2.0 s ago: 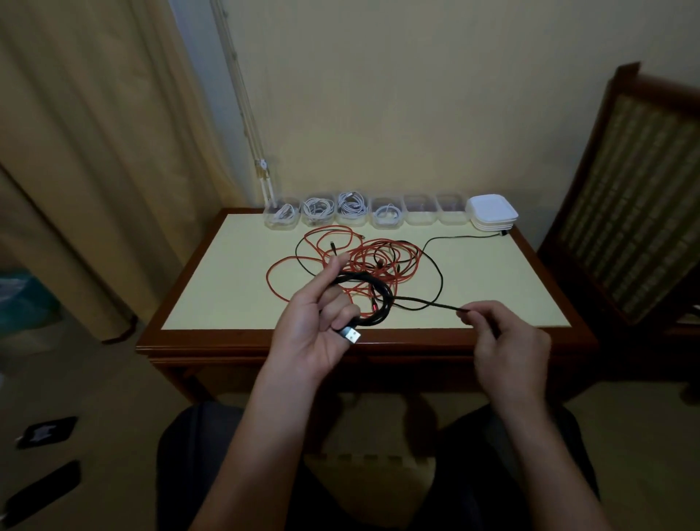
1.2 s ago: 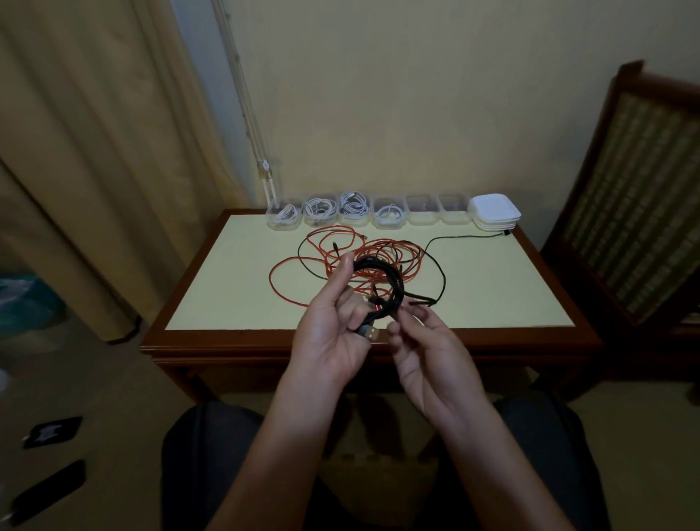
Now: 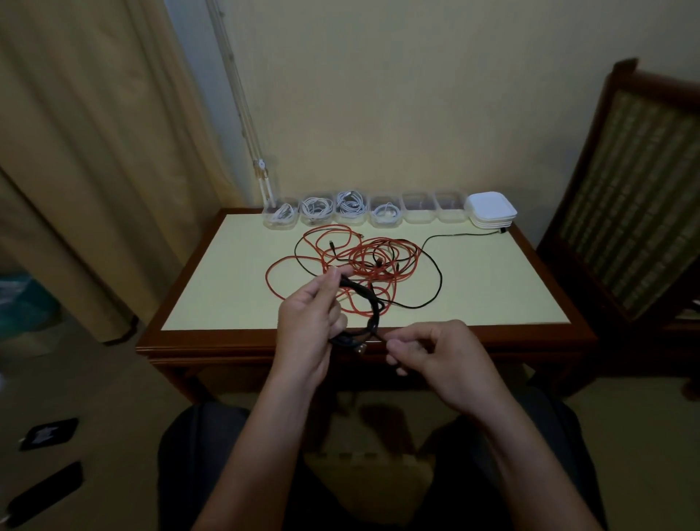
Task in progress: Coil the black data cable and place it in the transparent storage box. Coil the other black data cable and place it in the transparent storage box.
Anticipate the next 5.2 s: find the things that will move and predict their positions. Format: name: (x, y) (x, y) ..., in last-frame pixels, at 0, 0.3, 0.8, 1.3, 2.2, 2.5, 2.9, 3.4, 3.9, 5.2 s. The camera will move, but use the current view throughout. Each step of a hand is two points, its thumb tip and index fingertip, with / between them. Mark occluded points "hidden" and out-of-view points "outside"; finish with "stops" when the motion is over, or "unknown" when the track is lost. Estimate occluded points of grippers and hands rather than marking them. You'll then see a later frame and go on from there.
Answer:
black data cable: (359, 312) (350, 305) (371, 301) (399, 287) (412, 312) (406, 313) (376, 294) (408, 237) (394, 202) (388, 205)
black data cable: (437, 276) (437, 276) (437, 276) (437, 276) (437, 276) (437, 276) (437, 276) (437, 276) (437, 276) (412, 247)
left hand: (336, 274)/(353, 272) (312, 265)/(328, 264) (328, 268)/(346, 262) (366, 267)/(370, 254) (390, 309)/(390, 298) (389, 301)/(387, 292) (361, 281)/(363, 276) (336, 249)/(325, 241) (339, 253)/(330, 241) (324, 244)/(318, 243)
right hand: (390, 345)/(383, 335) (419, 326)/(418, 333) (390, 343)/(385, 337) (410, 317)/(401, 299) (428, 315)/(417, 298) (394, 312)/(413, 305) (382, 300)/(380, 288) (415, 237)/(419, 231) (402, 198)/(400, 196) (405, 268)/(403, 258)

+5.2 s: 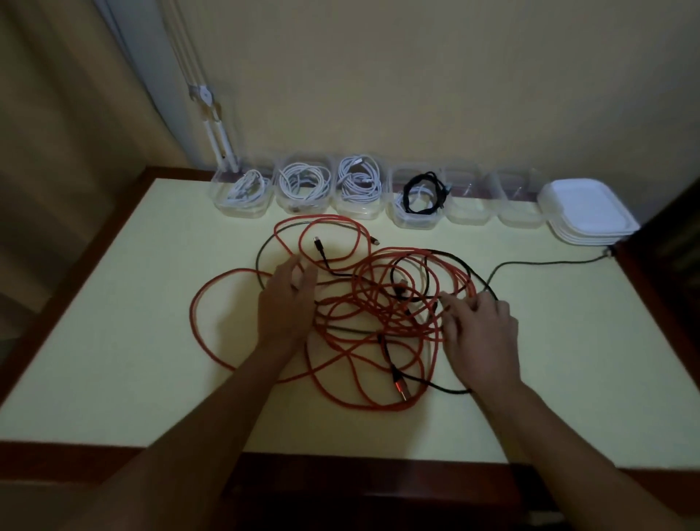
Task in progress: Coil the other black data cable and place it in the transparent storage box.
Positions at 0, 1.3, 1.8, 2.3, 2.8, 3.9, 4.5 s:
black data cable: (465, 279) (512, 216) (564, 209) (625, 293) outside hidden hidden
left hand: (311, 266)/(300, 257) (338, 309)/(331, 293) (422, 115)/(339, 35) outside/(609, 40) outside unknown
right hand: (450, 317)/(447, 298) (620, 81)/(624, 78) outside (637, 160)/(625, 177) (638, 150)/(580, 171) unknown

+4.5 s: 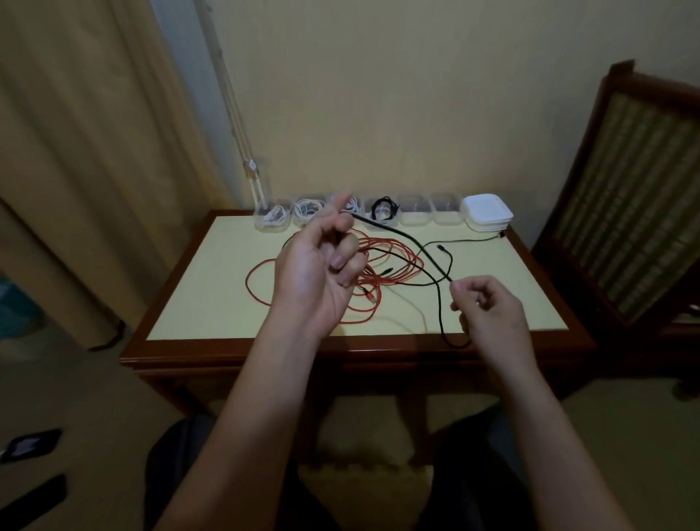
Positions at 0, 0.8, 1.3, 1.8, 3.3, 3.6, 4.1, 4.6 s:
black data cable: (432, 266) (412, 306) (407, 298) (400, 304) (405, 313) (410, 318) (393, 313) (388, 315)
left hand: (341, 219)/(354, 196) (382, 283)/(397, 267) (369, 266)/(408, 270) (370, 279)/(400, 281) (384, 278)/(403, 266) (398, 277)/(431, 278) (375, 273)/(410, 286) (370, 270)/(407, 275)
right hand: (454, 283)/(453, 291) (398, 289)/(408, 294) (412, 283)/(392, 296) (437, 267)/(406, 292) (413, 305)/(415, 327) (435, 281)/(422, 294) (415, 281)/(389, 295) (403, 285)/(384, 295)

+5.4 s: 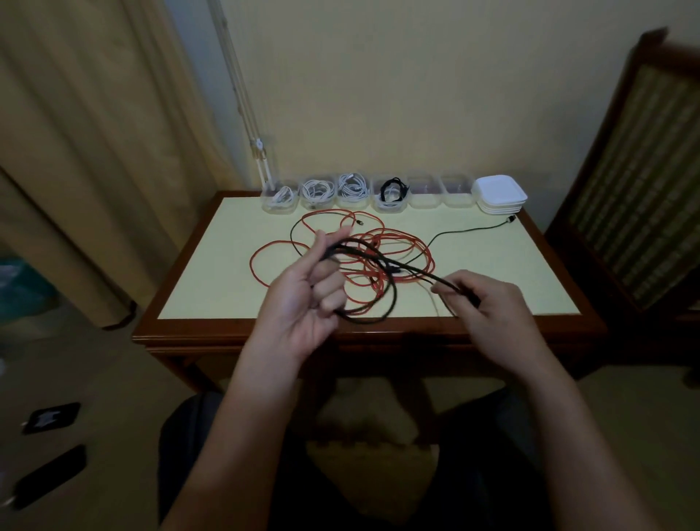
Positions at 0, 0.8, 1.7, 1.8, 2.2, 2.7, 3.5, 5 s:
black data cable: (372, 276) (346, 256) (399, 297) (397, 297) (414, 300) (415, 299) (411, 297) (388, 291)
left hand: (325, 236)/(353, 233) (292, 230)/(313, 219) (372, 249)/(415, 249) (369, 248)/(416, 249) (387, 258)/(424, 255) (384, 256)/(414, 257) (393, 258)/(422, 268) (353, 255)/(366, 254)
right hand: (439, 290)/(433, 294) (439, 304)/(441, 315) (434, 252)/(397, 278) (424, 254)/(387, 288) (431, 251)/(401, 261) (444, 240)/(424, 281) (432, 251)/(423, 287) (482, 276)/(482, 272)

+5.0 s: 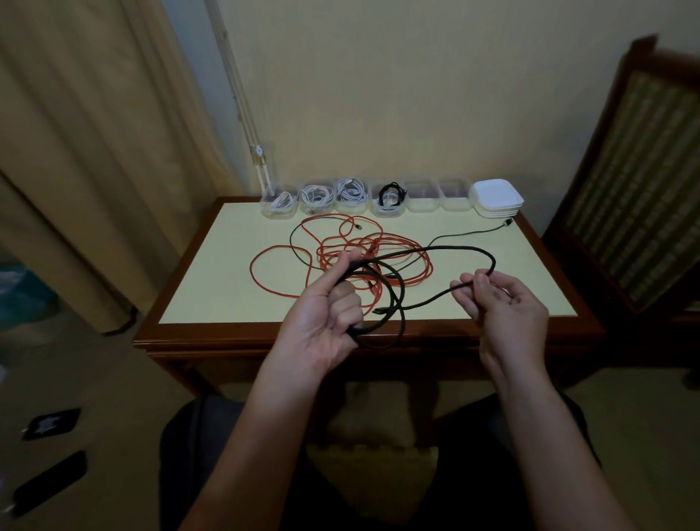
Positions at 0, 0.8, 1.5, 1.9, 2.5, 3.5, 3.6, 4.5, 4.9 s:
black data cable: (385, 293) (393, 294) (358, 287) (363, 284) (375, 290) (372, 298) (372, 296) (385, 314) (360, 297)
left hand: (350, 258)/(362, 257) (361, 261)/(370, 257) (320, 238)/(341, 237) (322, 237)/(344, 232) (333, 244)/(348, 238) (336, 251)/(340, 246) (335, 251)/(339, 246) (369, 278)/(379, 290) (343, 264)/(353, 269)
right hand: (477, 277)/(477, 274) (371, 309)/(362, 299) (460, 302)/(452, 299) (446, 319)/(443, 309) (443, 296)/(437, 295) (385, 310)/(361, 301) (376, 312)/(355, 299) (394, 340)/(381, 325) (466, 307)/(455, 311)

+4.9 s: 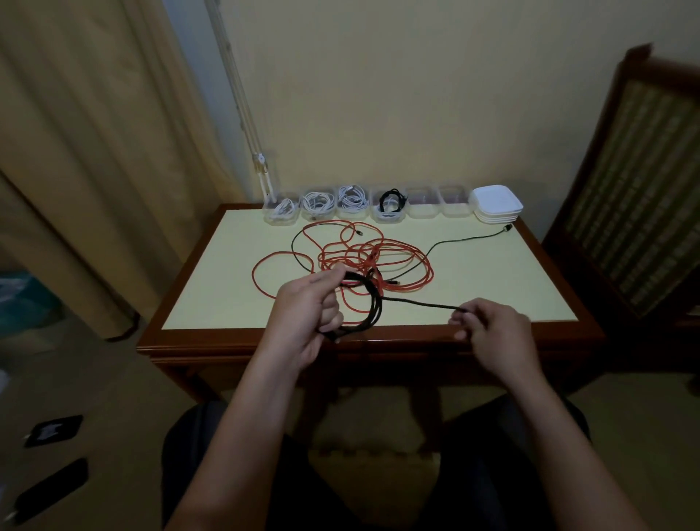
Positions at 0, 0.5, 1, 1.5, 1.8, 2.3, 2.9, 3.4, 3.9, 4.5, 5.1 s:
black data cable: (361, 302) (369, 293) (361, 291) (388, 289) (397, 292) (389, 295) (398, 314) (354, 295) (367, 295) (377, 283) (381, 284)
left hand: (344, 270)/(354, 275) (340, 258)/(349, 257) (324, 250)/(345, 248) (345, 253)/(359, 249) (356, 256)/(372, 255) (351, 261)/(367, 256) (381, 279)/(391, 286) (330, 256)/(343, 257) (330, 255)/(349, 256) (329, 260)/(355, 248) (331, 259)/(357, 256)
right hand: (466, 312)/(455, 316) (478, 326)/(463, 310) (486, 324)/(469, 308) (414, 310)/(413, 303) (412, 304)/(407, 290) (410, 307)/(375, 294) (396, 315)/(394, 327) (455, 307)/(447, 317) (464, 317)/(455, 309) (427, 304)/(412, 303) (396, 298)/(373, 292)

